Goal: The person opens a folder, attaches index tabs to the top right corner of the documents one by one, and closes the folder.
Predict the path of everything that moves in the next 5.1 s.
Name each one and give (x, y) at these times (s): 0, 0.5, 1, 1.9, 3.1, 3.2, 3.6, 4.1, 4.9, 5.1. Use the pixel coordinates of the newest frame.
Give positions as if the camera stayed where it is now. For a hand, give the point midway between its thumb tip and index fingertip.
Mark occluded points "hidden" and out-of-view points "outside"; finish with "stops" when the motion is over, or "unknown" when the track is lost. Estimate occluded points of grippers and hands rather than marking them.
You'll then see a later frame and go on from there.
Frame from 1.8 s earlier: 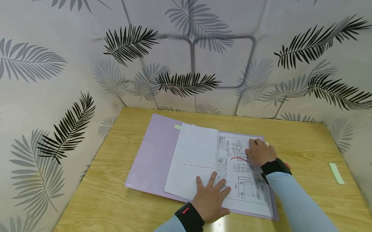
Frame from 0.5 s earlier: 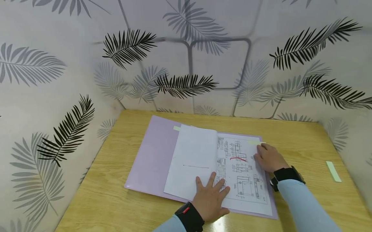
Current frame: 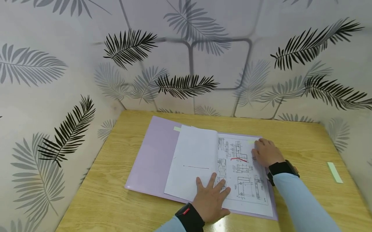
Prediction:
left hand: (228, 194) (228, 194) (228, 195) (229, 195) (211, 185) (201, 182) (184, 182) stops
right hand: (250, 144) (247, 145) (247, 145) (244, 146) (253, 170) (253, 172) (254, 177) (251, 179) (259, 175) (262, 176)

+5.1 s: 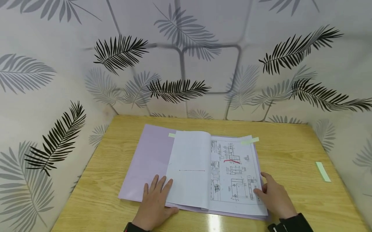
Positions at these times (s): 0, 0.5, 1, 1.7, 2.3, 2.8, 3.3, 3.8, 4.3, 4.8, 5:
pad of pale green index tabs: (323, 171) (323, 171) (323, 171) (323, 171) (323, 171) (323, 171) (323, 171) (323, 171) (316, 169) (287, 172) (288, 173)
technical drawing sheet with red mark and tab: (234, 173) (234, 172) (227, 169) (188, 168) stops
left hand: (177, 188) (175, 187) (174, 183) (167, 177) (173, 181) (178, 183) (187, 184) (193, 190) stops
right hand: (254, 177) (252, 166) (226, 168) (202, 173) (200, 175) (202, 173) (242, 161) (300, 163) (298, 172) (282, 172) (283, 170)

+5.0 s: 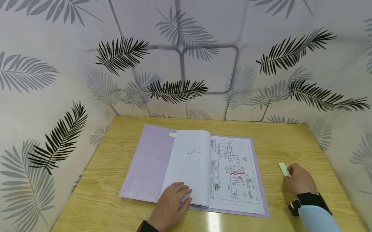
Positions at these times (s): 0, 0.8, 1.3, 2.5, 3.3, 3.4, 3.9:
pad of pale green index tabs: (285, 171) (242, 177) (207, 189) (204, 184) (206, 182) (206, 183) (203, 182)
left hand: (192, 189) (198, 186) (206, 184) (204, 179) (201, 177) stops
right hand: (281, 169) (240, 168) (214, 178) (214, 174) (212, 175) (210, 176) (204, 180)

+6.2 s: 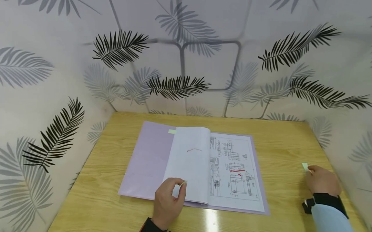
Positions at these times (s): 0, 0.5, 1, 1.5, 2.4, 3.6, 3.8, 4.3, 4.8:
pad of pale green index tabs: (306, 168) (317, 164) (321, 162) (324, 164) stops
single pale green index tab: (183, 184) (184, 185) (184, 180) (185, 174) (220, 169) (248, 143) (244, 142) (243, 141) (241, 140)
left hand: (186, 177) (188, 179) (187, 175) (189, 172) (215, 166) (235, 154) (236, 154) (233, 155) (232, 156)

